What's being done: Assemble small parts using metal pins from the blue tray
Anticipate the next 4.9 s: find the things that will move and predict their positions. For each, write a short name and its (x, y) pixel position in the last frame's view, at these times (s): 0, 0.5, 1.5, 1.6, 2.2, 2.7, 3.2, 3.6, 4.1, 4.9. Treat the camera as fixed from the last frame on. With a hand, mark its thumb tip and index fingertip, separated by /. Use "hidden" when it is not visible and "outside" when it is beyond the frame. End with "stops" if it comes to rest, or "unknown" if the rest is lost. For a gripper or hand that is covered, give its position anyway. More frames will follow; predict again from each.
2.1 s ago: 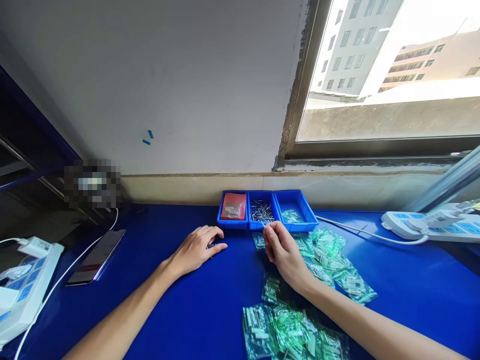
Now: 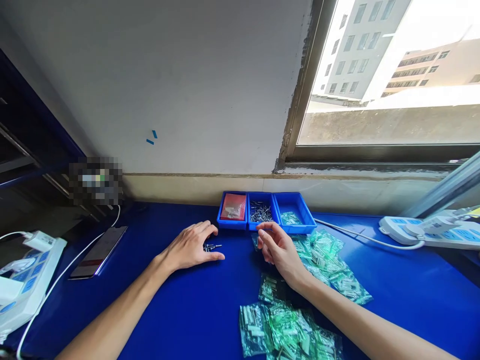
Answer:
thin metal pin: (259, 229) (256, 243) (250, 243) (251, 241) (257, 239) (256, 241) (251, 241) (256, 237) (255, 238) (251, 237)
small bunch of metal pins: (211, 247) (228, 245) (236, 246) stops
left hand: (225, 257)/(217, 238) (233, 248)/(228, 246) (240, 249)/(238, 249) (240, 249)/(238, 249) (238, 247)/(233, 244) (237, 248)/(240, 241) stops
right hand: (260, 229)/(258, 230) (257, 233)/(255, 237) (255, 241)/(255, 245) (255, 240)/(255, 241) (257, 237)/(256, 237) (255, 240)/(260, 243) (253, 240)/(258, 245) (259, 233)/(254, 235) (258, 233)/(254, 237) (254, 238)/(252, 240)

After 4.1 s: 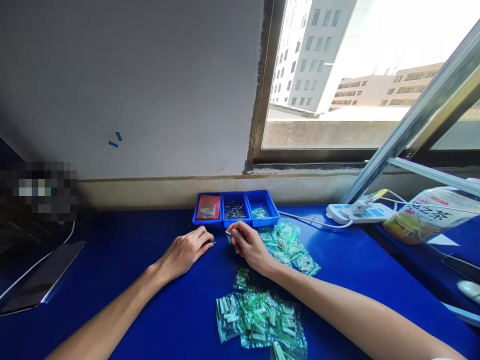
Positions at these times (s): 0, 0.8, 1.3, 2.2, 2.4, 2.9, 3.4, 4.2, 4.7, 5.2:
thin metal pin: (228, 233) (225, 233) (227, 229) (236, 232) (233, 231) (231, 231) (237, 227) (241, 224) (239, 223) (227, 247)
left hand: (212, 243)/(212, 243) (212, 244)/(213, 242) (219, 244)/(217, 242) (224, 244)/(222, 240) (223, 244)/(221, 241) (222, 244)/(218, 240) (222, 245)/(218, 242) (222, 244)/(219, 243) (223, 245)/(218, 243) (222, 245)/(223, 244)
right hand: (231, 228)/(228, 233) (227, 233)/(226, 236) (229, 230)/(228, 239) (237, 230)/(235, 231) (235, 232)/(233, 233) (235, 234)/(233, 236) (238, 229)/(234, 234) (242, 222)/(241, 232) (240, 224)/(236, 221) (230, 250)/(225, 247)

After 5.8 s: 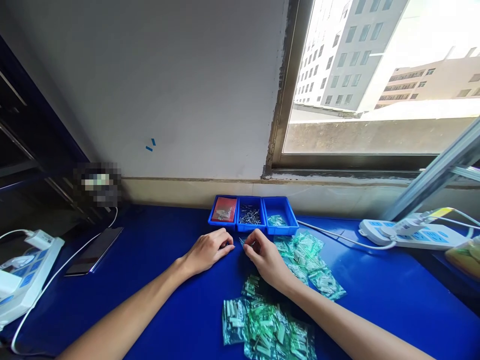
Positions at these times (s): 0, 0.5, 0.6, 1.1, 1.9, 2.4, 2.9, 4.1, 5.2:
thin metal pin: (241, 242) (242, 240) (242, 239) (247, 238) (249, 234) (251, 229) (248, 234) (255, 223) (252, 232)
right hand: (245, 245)/(248, 247) (246, 241)/(241, 239) (245, 241)/(241, 238) (247, 237)/(246, 245) (252, 231)/(246, 239) (254, 232)/(250, 234) (248, 237)/(255, 242) (256, 225)/(254, 222) (251, 234)/(253, 244)

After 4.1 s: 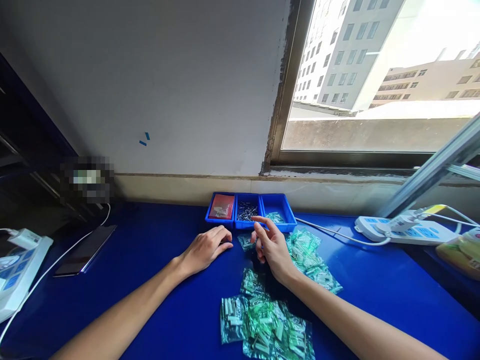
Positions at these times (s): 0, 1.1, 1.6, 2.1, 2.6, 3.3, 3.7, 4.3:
thin metal pin: (253, 222) (250, 230) (245, 231) (242, 233) (254, 225) (244, 231) (249, 227) (244, 231)
left hand: (233, 245)/(230, 243) (232, 244)/(236, 237) (233, 245)/(231, 244) (232, 246)/(226, 244) (231, 244)/(227, 244) (231, 246)/(225, 243) (230, 244)/(221, 241) (230, 245)/(223, 245)
right hand: (255, 224)/(252, 221) (250, 232)/(252, 242) (250, 232)/(254, 238) (245, 236)/(250, 236) (254, 227)/(251, 231) (246, 236)/(250, 237) (250, 231)/(247, 234) (247, 236)/(246, 238)

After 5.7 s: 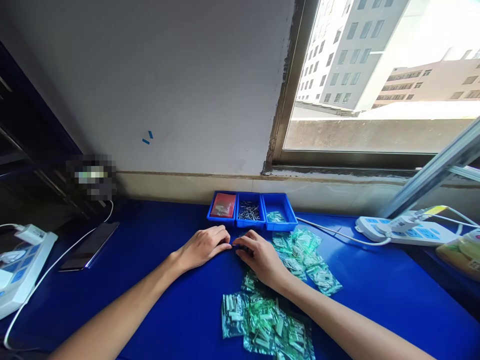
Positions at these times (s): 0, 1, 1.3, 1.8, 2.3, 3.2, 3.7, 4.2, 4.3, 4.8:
thin metal pin: (235, 247) (246, 238) (251, 233) (250, 231) (249, 231) (255, 225) (255, 226) (255, 225) (255, 225) (251, 226)
left hand: (232, 245)/(228, 245) (231, 247)/(227, 241) (231, 247)/(227, 241) (231, 244)/(224, 243) (232, 243)/(223, 242) (231, 242)/(224, 241) (237, 255)/(228, 242) (231, 243)/(228, 243) stops
right hand: (239, 250)/(232, 247) (248, 236)/(252, 240) (252, 230)/(251, 234) (252, 228)/(252, 237) (251, 229)/(250, 237) (254, 226)/(250, 226) (255, 226)/(251, 228) (255, 226)/(250, 228) (256, 226)/(249, 226) (253, 228)/(250, 232)

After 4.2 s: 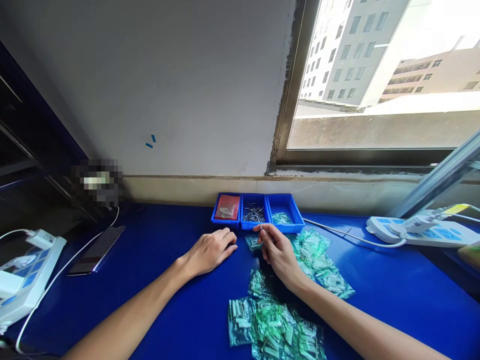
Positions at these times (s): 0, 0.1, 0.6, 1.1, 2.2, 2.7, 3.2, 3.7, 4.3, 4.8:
thin metal pin: (260, 227) (260, 227) (256, 228) (255, 229) (243, 250) (250, 234) (252, 230) (256, 226) (260, 226) (262, 225)
right hand: (260, 228)/(255, 231) (261, 229)/(254, 229) (258, 231)/(255, 235) (256, 232)/(257, 237) (247, 250)/(246, 254) (254, 238)/(259, 244) (257, 233)/(254, 234) (258, 230)/(257, 231) (260, 228)/(258, 231) (262, 227)/(260, 230)

